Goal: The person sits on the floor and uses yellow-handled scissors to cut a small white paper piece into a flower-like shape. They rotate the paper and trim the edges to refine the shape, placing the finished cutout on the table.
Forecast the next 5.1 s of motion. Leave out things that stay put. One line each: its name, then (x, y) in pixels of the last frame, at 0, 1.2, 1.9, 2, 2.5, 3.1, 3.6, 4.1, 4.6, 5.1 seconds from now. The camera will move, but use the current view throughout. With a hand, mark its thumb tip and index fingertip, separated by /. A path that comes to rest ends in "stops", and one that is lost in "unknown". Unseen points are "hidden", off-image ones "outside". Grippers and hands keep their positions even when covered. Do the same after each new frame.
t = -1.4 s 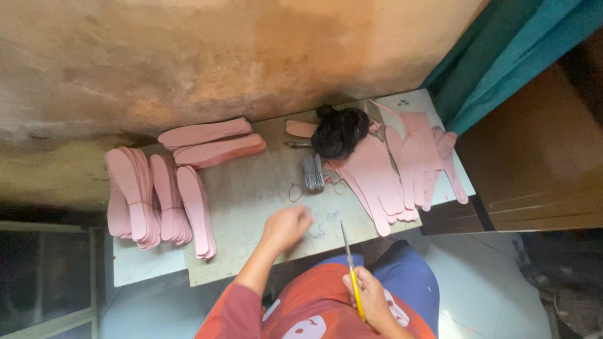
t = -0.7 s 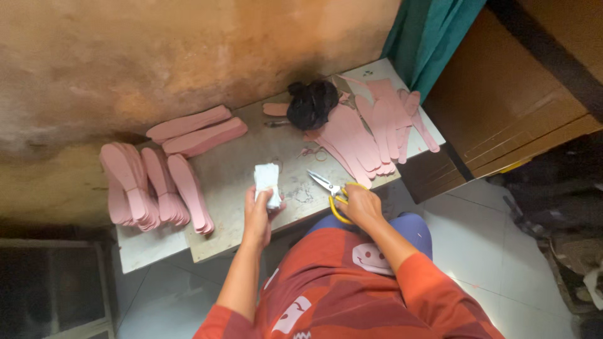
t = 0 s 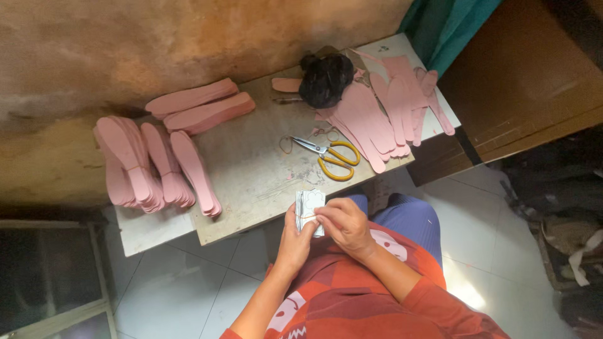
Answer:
yellow-handled scissors: (326, 154) (326, 154) (321, 168) (324, 171) (345, 228) (354, 249) (346, 244) (348, 246) (349, 246) (352, 249)
stack of white paper pieces: (310, 212) (264, 170) (248, 170) (249, 170) (253, 173) stops
white paper piece with flower outlines: hidden hidden (237, 162) (237, 162) (316, 217) (334, 227) (325, 223) (326, 224) stops
rubber band: (308, 218) (320, 136) (320, 136) (320, 136) (320, 136) hidden hidden hidden hidden hidden
left hand: (313, 221)/(299, 200) (263, 165)/(255, 160) (240, 160)/(229, 155) (239, 160)/(232, 157) (318, 209)/(319, 205) (338, 220)/(336, 214) (328, 215)/(324, 208) (328, 216)/(325, 207) (334, 219)/(329, 208) (335, 218)/(327, 199)
right hand: (315, 216)/(314, 206) (324, 129)/(326, 119) (316, 173)/(324, 159) (315, 176)/(328, 160) (344, 234)/(330, 231) (349, 254)/(342, 248) (338, 248)/(328, 234) (344, 252)/(332, 240) (349, 253)/(336, 247) (355, 258)/(348, 259)

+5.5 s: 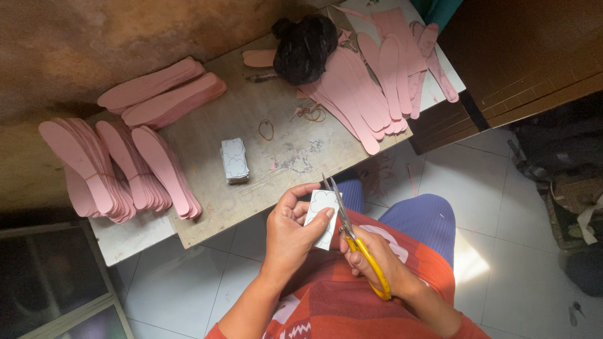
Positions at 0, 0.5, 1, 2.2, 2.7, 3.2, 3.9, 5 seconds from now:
white paper piece with flower outlines: (322, 219) (324, 222) (319, 220) (317, 229) (325, 230) (328, 237) (331, 239) (323, 218)
left hand: (329, 212)/(318, 187) (331, 217)/(319, 188) (327, 218)/(316, 187) (324, 227)/(311, 180) (328, 216)/(316, 195) (331, 221)/(327, 212) (335, 226)/(329, 213) (330, 218)/(324, 203)
right hand: (354, 256)/(344, 250) (361, 259)/(341, 247) (358, 263)/(351, 257) (356, 266)/(350, 264) (360, 259)/(334, 248) (368, 261)/(338, 249) (369, 266)/(339, 252) (357, 263)/(346, 258)

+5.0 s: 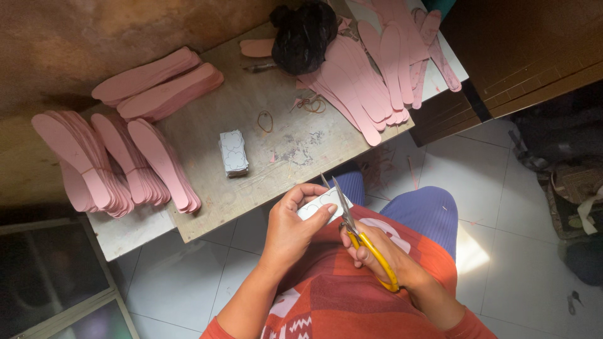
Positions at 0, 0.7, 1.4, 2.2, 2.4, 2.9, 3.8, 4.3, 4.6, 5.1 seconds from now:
yellow-handled scissors: (353, 231) (360, 230) (361, 232) (361, 232) (361, 232) (363, 231) (366, 231) (363, 232) stops
white paper piece with flower outlines: (325, 207) (340, 224) (345, 224) (347, 222) (347, 222) (346, 224) (348, 227) (342, 230) (336, 229) (331, 230)
left hand: (332, 207)/(326, 192) (341, 212)/(333, 202) (340, 212)/(340, 203) (342, 212)/(341, 212) (341, 212)/(340, 212) (341, 210)/(340, 206) (343, 209)/(341, 207) (343, 212)/(343, 206) (338, 212)/(339, 206) (335, 213)/(335, 206)
right hand: (360, 252)/(349, 247) (371, 252)/(342, 220) (367, 254)/(342, 232) (362, 253)/(341, 237) (362, 253)/(341, 238) (365, 250)/(339, 227) (372, 252)/(340, 229) (368, 253)/(348, 218) (368, 254)/(340, 235) (369, 254)/(352, 250)

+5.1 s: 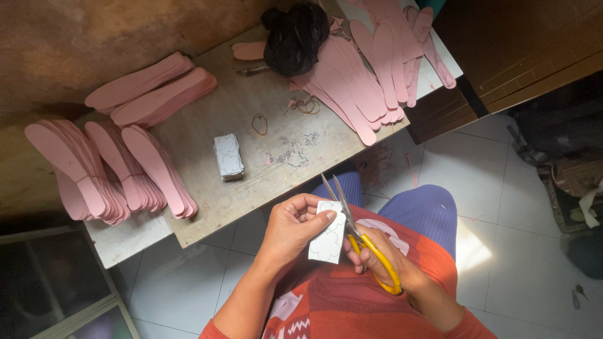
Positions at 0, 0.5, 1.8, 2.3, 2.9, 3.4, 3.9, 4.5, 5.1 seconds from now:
yellow-handled scissors: (355, 233) (354, 237) (355, 232) (354, 234) (360, 218) (363, 220) (364, 223) (362, 224) (360, 226)
white paper piece with flower outlines: (328, 232) (321, 234) (325, 225) (319, 224) (326, 198) (329, 201) (328, 199) stops
left hand: (331, 215)/(331, 208) (326, 218)/(327, 210) (334, 214)/(332, 208) (330, 216)/(328, 207) (329, 215)/(320, 183) (344, 205)/(336, 189) (341, 205)/(327, 184) (335, 203)/(320, 181) (342, 201)/(326, 181)
right hand: (366, 255)/(350, 251) (368, 257)/(351, 256) (366, 251)/(348, 250) (365, 253)/(353, 255) (367, 232)/(347, 237) (369, 240)/(345, 229) (372, 241)/(350, 239) (370, 241)/(353, 246) (368, 241)/(346, 240)

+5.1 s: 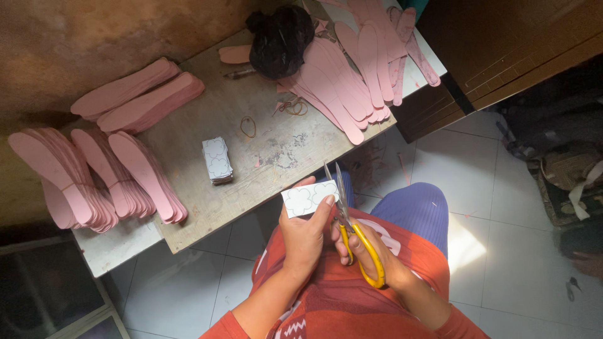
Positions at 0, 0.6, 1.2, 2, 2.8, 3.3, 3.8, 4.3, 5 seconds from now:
white paper piece with flower outlines: (311, 198) (311, 200) (313, 194) (312, 188) (314, 190) (313, 187) (316, 189) (322, 195) (329, 206)
left hand: (329, 199)/(313, 179) (330, 202)/(313, 181) (329, 202)/(312, 178) (321, 200)/(305, 178) (323, 204)/(304, 176) (321, 203)/(302, 174) (322, 200)/(313, 180) (326, 203)/(322, 189) (332, 210)/(331, 199)
right hand: (355, 236)/(335, 237) (352, 237)/(337, 239) (350, 241)/(333, 233) (350, 242)/(341, 245) (347, 247)/(335, 246) (349, 246)/(341, 249) (357, 242)/(330, 239) (359, 242)/(335, 239) (377, 238)/(342, 239)

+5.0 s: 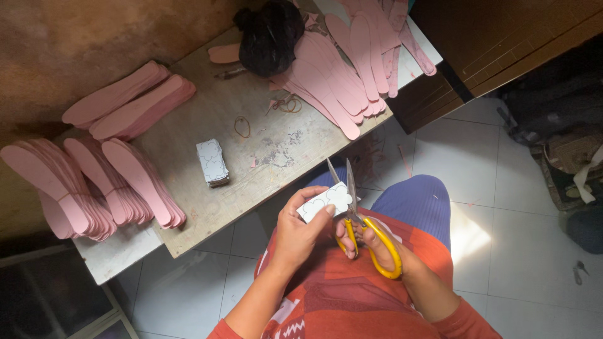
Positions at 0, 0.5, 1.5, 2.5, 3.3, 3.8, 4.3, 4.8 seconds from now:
yellow-handled scissors: (354, 218) (358, 219) (357, 220) (355, 222) (351, 225) (350, 229) stops
white paper piece with flower outlines: (325, 202) (338, 215) (334, 219) (331, 220) (322, 217) (320, 219) (316, 217) (312, 215)
left hand: (328, 207)/(327, 195) (337, 210)/(337, 202) (340, 211)/(341, 203) (336, 216)/(336, 204) (328, 213)/(329, 203) (326, 214)/(327, 204) (322, 214)/(323, 203) (319, 213)/(318, 197)
right hand: (374, 233)/(340, 235) (371, 240)/(345, 237) (364, 243)/(341, 224) (363, 247)/(340, 228) (358, 247)/(337, 229) (354, 246)/(343, 244) (353, 248)/(345, 247) (354, 248)/(351, 247)

